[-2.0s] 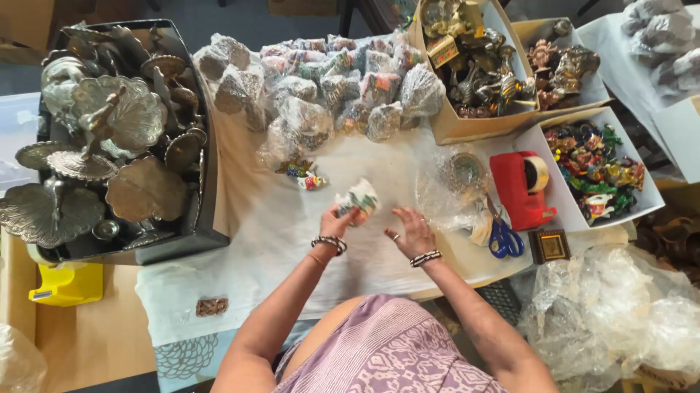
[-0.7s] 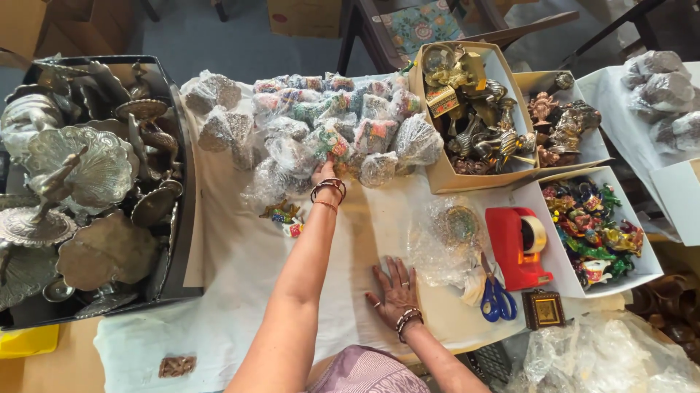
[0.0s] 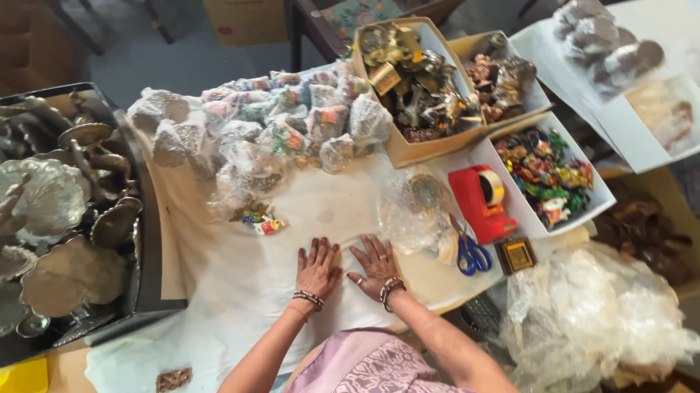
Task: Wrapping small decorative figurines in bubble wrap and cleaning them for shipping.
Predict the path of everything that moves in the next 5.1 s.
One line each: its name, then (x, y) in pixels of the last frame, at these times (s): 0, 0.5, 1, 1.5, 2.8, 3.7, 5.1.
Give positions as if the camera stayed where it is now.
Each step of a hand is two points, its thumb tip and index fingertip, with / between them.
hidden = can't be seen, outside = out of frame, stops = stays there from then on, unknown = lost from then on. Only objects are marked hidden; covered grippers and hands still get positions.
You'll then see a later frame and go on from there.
clear bubble wrap sheet: (413, 207) (413, 207) (411, 217) (411, 213) (379, 229) (349, 255) (328, 264)
left hand: (340, 270)/(335, 243) (339, 274)/(335, 248) (381, 268)/(377, 239) (413, 268)/(414, 241) (324, 268)/(327, 262) (341, 257)/(343, 248) (262, 226)/(262, 214)
right hand: (349, 276)/(352, 246) (360, 269)/(364, 255) (443, 215)/(480, 205) (437, 218)/(437, 217) (403, 209)/(404, 209) (359, 284)/(355, 267) (346, 284)/(340, 261)

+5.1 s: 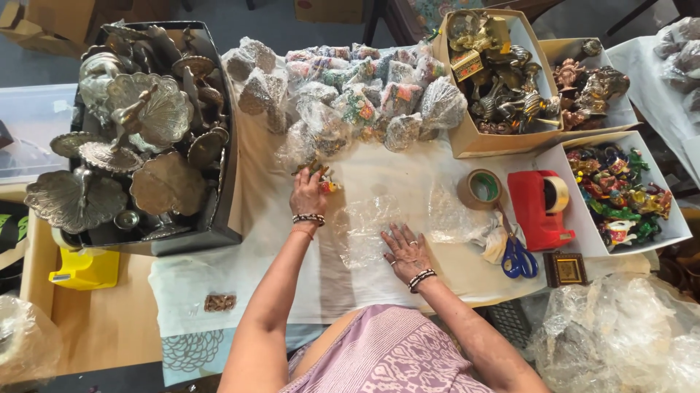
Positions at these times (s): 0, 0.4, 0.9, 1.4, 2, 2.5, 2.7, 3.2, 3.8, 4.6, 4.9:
small dark green and gold figurine: (311, 169) (308, 177) (339, 203) (374, 240) (392, 228) (393, 230) (391, 228) (391, 226) (393, 226) (396, 224) (390, 224)
clear bubble wrap sheet: (370, 229) (370, 229) (370, 229) (370, 229) (390, 223) stops
left hand: (316, 184)/(318, 172) (305, 191)/(306, 168) (352, 206)/(342, 193) (373, 252)/(375, 237) (384, 239)/(391, 225) (392, 253)/(388, 226) (383, 259)/(382, 226) (390, 261)/(389, 235) (386, 257)/(386, 257) (389, 230)/(385, 226) (386, 224)/(384, 221)
right hand: (385, 254)/(382, 231) (385, 255)/(382, 231) (383, 254)/(381, 232) (399, 222)/(403, 206) (416, 225)/(427, 220) (402, 244)/(395, 229) (405, 239)/(398, 226) (405, 237)/(398, 224) (402, 235)/(394, 221) (408, 227)/(408, 218) (397, 239)/(393, 231)

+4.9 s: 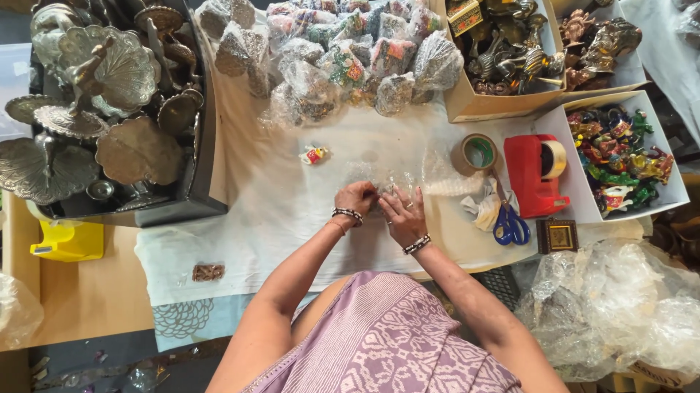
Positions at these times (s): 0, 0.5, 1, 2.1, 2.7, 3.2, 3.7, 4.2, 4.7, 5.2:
small dark green and gold figurine: (380, 194) (377, 196) (383, 197) (373, 202) (375, 201) (381, 198) (383, 197) (383, 198) (395, 199) (382, 199)
clear bubble wrap sheet: (381, 188) (375, 190) (390, 189) (377, 199) (380, 197) (386, 194) (390, 194) (391, 194) (396, 197) (383, 199)
left hand: (376, 194)/(374, 191) (362, 174)/(344, 149) (377, 195)/(381, 193) (337, 216)/(352, 192) (347, 211)/(356, 195) (375, 202)/(375, 197) (386, 200)/(383, 187) (387, 211)/(379, 191) (390, 213)/(385, 197) (383, 207)/(383, 188)
right hand: (386, 210)/(381, 201) (388, 209)/(378, 197) (386, 208)/(381, 201) (388, 204)/(382, 199) (389, 204)/(384, 196) (388, 203)/(386, 196) (394, 206)/(390, 195) (392, 215)/(386, 192) (413, 184)/(412, 183) (391, 204)/(390, 198)

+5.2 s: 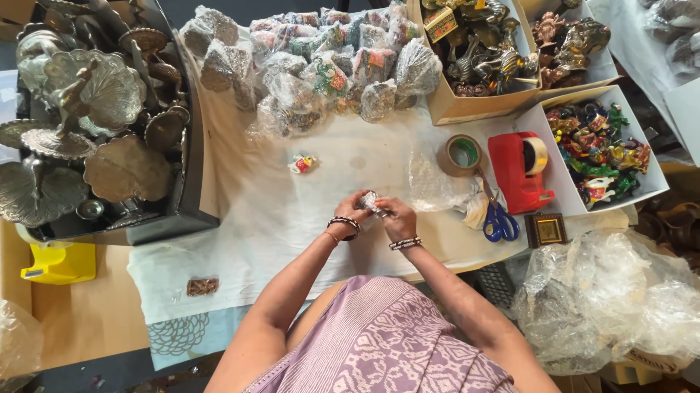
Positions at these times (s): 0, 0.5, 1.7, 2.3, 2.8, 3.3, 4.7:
small dark green and gold figurine: (371, 204) (367, 208) (376, 205) (365, 212) (348, 129) (344, 45) hidden
small white, red and yellow figurine: (302, 164) (302, 164) (302, 164) (302, 164) hidden hidden (324, 190)
clear bubble wrap sheet: (371, 203) (367, 207) (376, 205) (365, 212) (348, 129) (344, 45) hidden
left hand: (372, 212)/(371, 193) (368, 209)/(367, 194) (370, 208)/(369, 207) (367, 215)/(367, 211) (347, 129)/(341, 127) (339, 46)/(328, 48) (325, 199)/(326, 186)
right hand: (379, 208)/(378, 202) (376, 223)/(370, 207) (384, 205)/(378, 204) (376, 211)/(376, 209) (376, 224)/(379, 196) (374, 225)/(377, 200) (371, 225)/(374, 202)

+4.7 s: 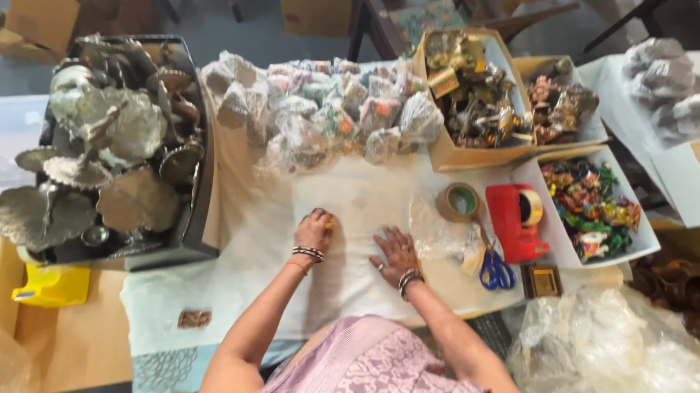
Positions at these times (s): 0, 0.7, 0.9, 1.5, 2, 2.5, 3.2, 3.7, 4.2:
small white, red and yellow figurine: (327, 223) (336, 250) (333, 251) (324, 254) stops
clear bubble wrap sheet: (434, 229) (434, 229) (441, 223) (436, 220) (421, 229) (412, 226) (408, 222) (406, 219) (403, 230)
left hand: (328, 232)/(330, 220) (335, 259)/(343, 245) (355, 254)/(353, 242) (419, 232)/(416, 235) (390, 240)/(391, 241) (395, 259)/(390, 234) (382, 259)/(378, 237) (397, 250)/(388, 232) (329, 201)/(326, 195)
right hand: (371, 260)/(376, 237) (423, 251)/(424, 247) (431, 239)/(434, 239) (449, 228)/(453, 216) (456, 213)/(456, 208) (411, 267)/(414, 242) (401, 250)/(403, 223) (407, 253)/(404, 251) (405, 254)/(404, 250)

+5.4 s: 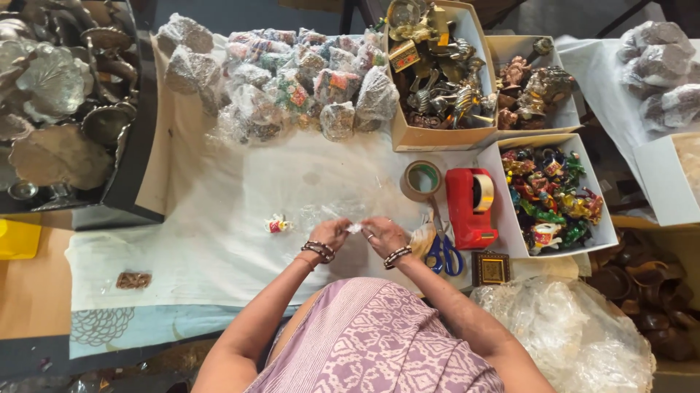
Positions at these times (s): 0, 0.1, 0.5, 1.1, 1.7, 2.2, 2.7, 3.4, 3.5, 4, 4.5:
clear bubble wrap sheet: (348, 215) (350, 206) (356, 203) (371, 205) (380, 208) (363, 214) (389, 208) (320, 220) (323, 220) (339, 209) (328, 212)
brown packing tape roll: (421, 180) (421, 180) (421, 180) (421, 180) (425, 181) (380, 200) (397, 189) stops
left hand: (350, 237)/(353, 223) (344, 215)/(347, 212) (350, 200)/(358, 203) (346, 222)/(363, 211) (355, 238)/(363, 222) (354, 238)/(362, 223) (337, 233)/(338, 221) (300, 194)/(314, 191) (301, 195)/(314, 196) (288, 205)/(289, 208) (289, 223)/(287, 208)
right hand: (361, 234)/(364, 229) (366, 225)/(370, 211) (368, 227)/(364, 224) (394, 215)/(378, 203) (415, 198)/(417, 192) (376, 218)/(377, 214) (389, 208)/(392, 203) (338, 237)/(336, 224) (344, 226)/(342, 223) (369, 204)/(369, 205) (324, 249)/(323, 240)

